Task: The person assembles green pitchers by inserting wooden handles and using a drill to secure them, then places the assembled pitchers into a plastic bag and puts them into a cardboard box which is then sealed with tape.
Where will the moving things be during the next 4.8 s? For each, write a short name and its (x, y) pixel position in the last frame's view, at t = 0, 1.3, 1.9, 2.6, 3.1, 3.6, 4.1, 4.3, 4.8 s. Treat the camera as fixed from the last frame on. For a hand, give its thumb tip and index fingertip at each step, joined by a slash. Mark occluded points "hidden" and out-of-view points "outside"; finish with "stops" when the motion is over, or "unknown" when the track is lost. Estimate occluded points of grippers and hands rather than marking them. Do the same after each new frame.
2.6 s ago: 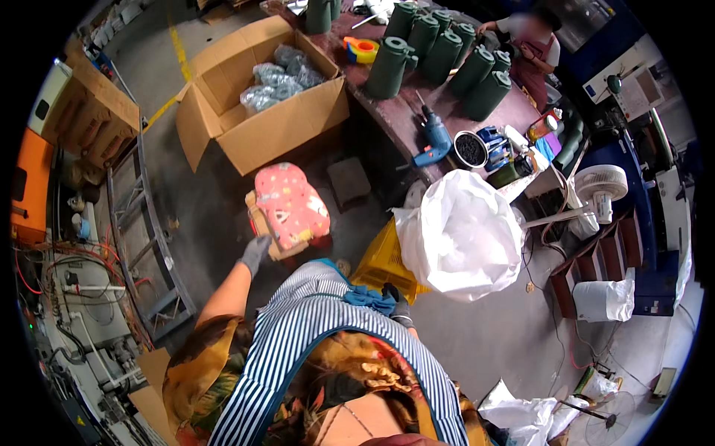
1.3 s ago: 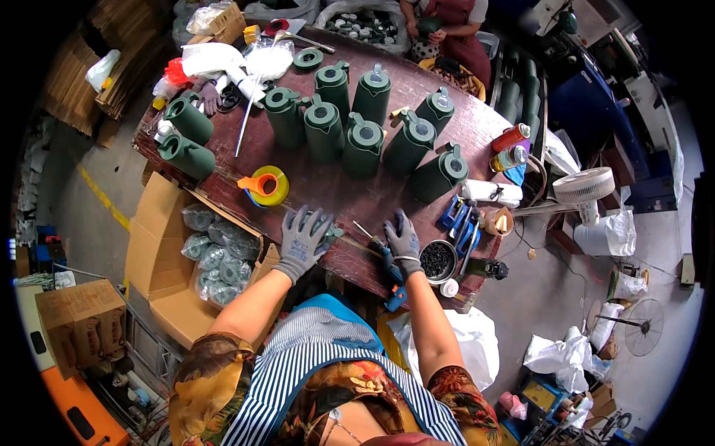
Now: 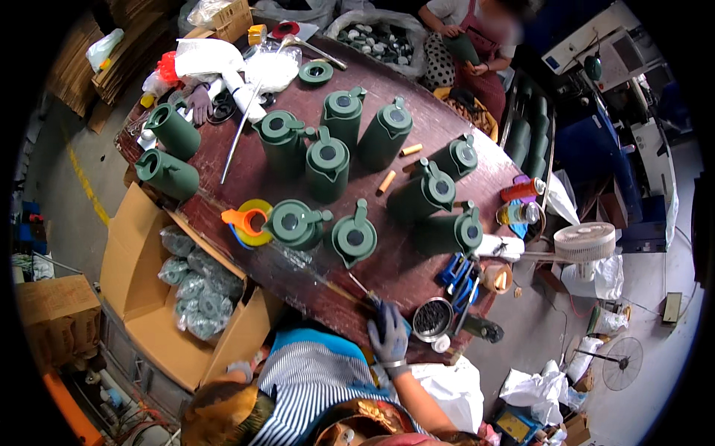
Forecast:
green pitcher: (448, 233) (448, 233) (448, 233) (448, 232) (381, 330) (306, 349) (275, 351) (291, 348) (308, 343)
wooden handle: hidden hidden hidden hidden (390, 291) (313, 333) (351, 356) (350, 354) (332, 338)
left hand: (256, 367)/(248, 365) (278, 309)/(274, 302) (289, 286)/(289, 276) (312, 327)/(325, 313) (350, 322)/(361, 303) (291, 349)/(303, 334) (244, 316)/(259, 310) (251, 321)/(267, 311) (285, 347)/(295, 331)
right hand: (371, 324)/(387, 304) (339, 322)/(341, 304) (338, 314)/(340, 299) (449, 236)/(492, 238) (330, 366)/(322, 362) (315, 359)/(316, 348) (339, 381)/(346, 376) (340, 379)/(346, 373) (327, 366)/(332, 355)

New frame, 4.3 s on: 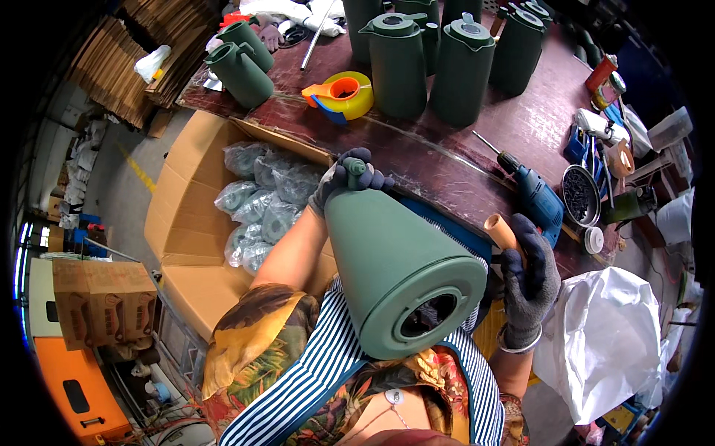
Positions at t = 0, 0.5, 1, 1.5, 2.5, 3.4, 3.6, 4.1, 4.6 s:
green pitcher: (397, 268) (424, 253) (415, 262) (415, 261) (417, 242) stops
wooden handle: (502, 233) (467, 219) (445, 230) (427, 222) hidden hidden hidden (436, 185) (436, 185)
blue electric drill: (537, 198) (537, 198) (537, 198) (537, 198) (540, 236) (541, 238) (540, 240) (532, 243) (528, 236)
left hand: (338, 170)/(367, 148) (397, 213)/(413, 186) (401, 221)/(419, 194) (406, 224)/(421, 198) (569, 200)/(568, 179) (576, 213)/(580, 200) (580, 206)/(582, 195) (451, 149)/(448, 150) (458, 160)/(458, 154)
right hand: (506, 252)/(520, 226) (478, 235)/(484, 208) (453, 248)/(460, 217) (440, 230)/(446, 210) (505, 273)/(551, 267) (510, 274)/(552, 267) (509, 274)/(553, 266) (523, 292)/(551, 277) (521, 287)/(545, 272)

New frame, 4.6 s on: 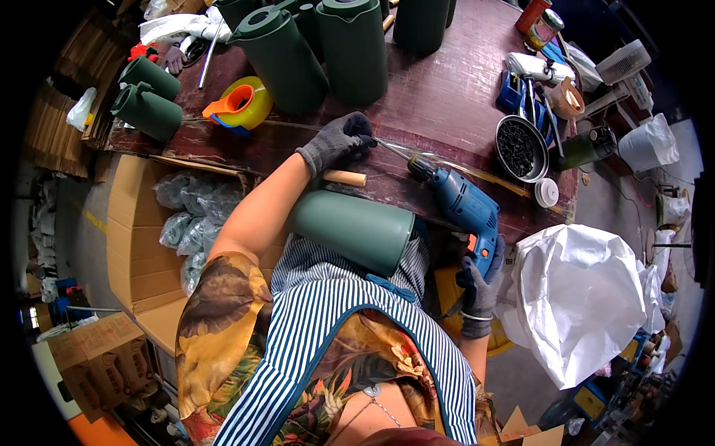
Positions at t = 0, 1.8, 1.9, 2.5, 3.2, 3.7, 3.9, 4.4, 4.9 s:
blue electric drill: (465, 205) (466, 223) (466, 223) (455, 209) (454, 204) stops
left hand: (370, 141)/(369, 134) (331, 191)/(344, 170) (332, 191)/(345, 170) (324, 147)/(341, 153) (327, 148)/(342, 154) (324, 144)/(342, 145) stops
right hand: (467, 261)/(494, 238) (507, 250)/(488, 252) (506, 248)/(487, 250) (498, 231)/(472, 238) (497, 228)/(474, 235) (497, 224)/(471, 233) (496, 225)/(472, 231) (493, 226)/(467, 232) (489, 226)/(470, 230)

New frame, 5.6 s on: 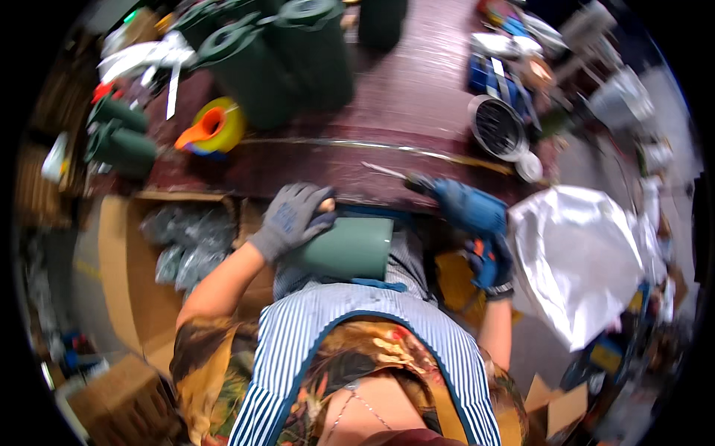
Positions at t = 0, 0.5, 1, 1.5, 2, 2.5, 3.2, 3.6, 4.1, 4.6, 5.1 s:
green pitcher: (338, 248) (338, 258) (301, 234) (347, 228) (347, 228) (347, 228) (347, 228) (347, 228) (345, 243) (136, 348) (170, 269)
wooden handle: (326, 205) (306, 235) (325, 225) (391, 228) (391, 228) (391, 228) (391, 228) (391, 228) (382, 233) (147, 328) hidden
blue electric drill: (468, 210) (441, 166) (434, 152) stops
clear plastic bag: hidden hidden hidden (588, 236) (497, 168) (472, 146) (343, 141) (350, 192) (341, 247) (139, 340) (173, 266)
left hand: (329, 218)/(327, 194) (312, 245)/(302, 232) (323, 234)/(326, 214) (505, 244)/(521, 174) (450, 150)/(464, 117) (410, 189)/(387, 60) (314, 145)/(309, 126) (311, 241)/(301, 210) (360, 217)/(378, 192) (145, 339)/(137, 330) (182, 278)/(170, 268)
right hand: (496, 232)/(476, 222) (453, 192)/(480, 185) (568, 255)/(576, 261) (595, 260)/(593, 245) (578, 234)/(571, 209) (504, 151)/(501, 128) (407, 167)/(409, 158) (403, 260)/(404, 246) (410, 283)/(405, 267) (373, 252)/(364, 239) (400, 264)/(402, 239)

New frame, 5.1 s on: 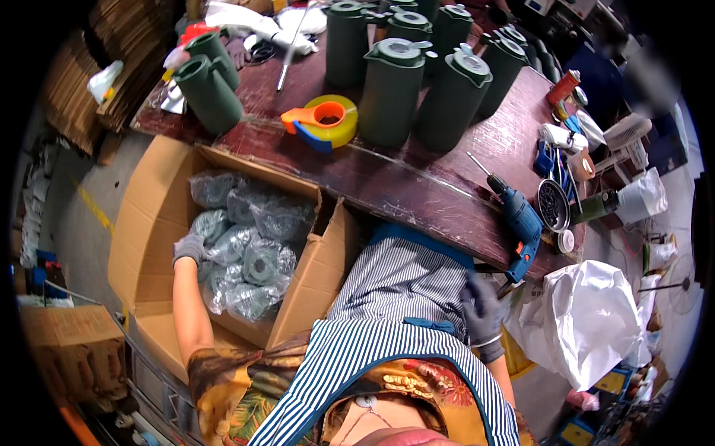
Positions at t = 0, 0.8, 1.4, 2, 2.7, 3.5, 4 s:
green pitcher: (452, 100) (416, 157) (420, 174) (389, 253) (425, 287) (423, 265) (423, 265)
wooden handle: (467, 84) (467, 84) (439, 91) (435, 221) (447, 261) (441, 218) (441, 218)
blue electric drill: (520, 216) (520, 216) (520, 216) (520, 216) (520, 216) (502, 250) (501, 250)
left hand: (214, 245)/(203, 230) (414, 165)/(446, 134) (450, 181)/(457, 123) (369, 204)/(372, 189) (410, 248)/(413, 231) (407, 192)/(416, 175) (536, 181)/(533, 172)
right hand: (467, 297)/(474, 276) (512, 187)/(527, 171) (432, 99)/(437, 94) (443, 239)/(451, 209) (456, 265)/(453, 254) (500, 293)/(510, 282) (507, 284)/(505, 279)

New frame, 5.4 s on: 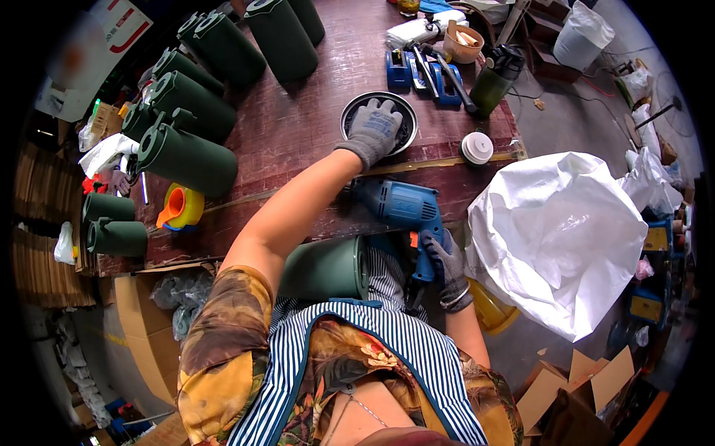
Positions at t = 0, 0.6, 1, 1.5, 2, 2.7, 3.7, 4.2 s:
green pitcher: (324, 269) (324, 269) (324, 269) (324, 269) (324, 269) (324, 269) (307, 274) (304, 278)
blue electric drill: (402, 205) (404, 206) (400, 203) (397, 211) (396, 210) (395, 205) (414, 219) (394, 213)
left hand: (392, 133)/(393, 123) (400, 135)/(403, 120) (390, 114)/(392, 107) (293, 190)/(296, 181) (287, 175)/(293, 171) (292, 169)/(297, 166) (272, 249)/(280, 226) (272, 250)/(279, 219)
right hand: (426, 239)/(426, 231) (426, 240)/(427, 232) (430, 239)/(429, 229) (440, 237)/(428, 233) (437, 237)/(427, 234) (444, 222)/(420, 231) (464, 216)/(441, 233) (440, 205)/(422, 223)

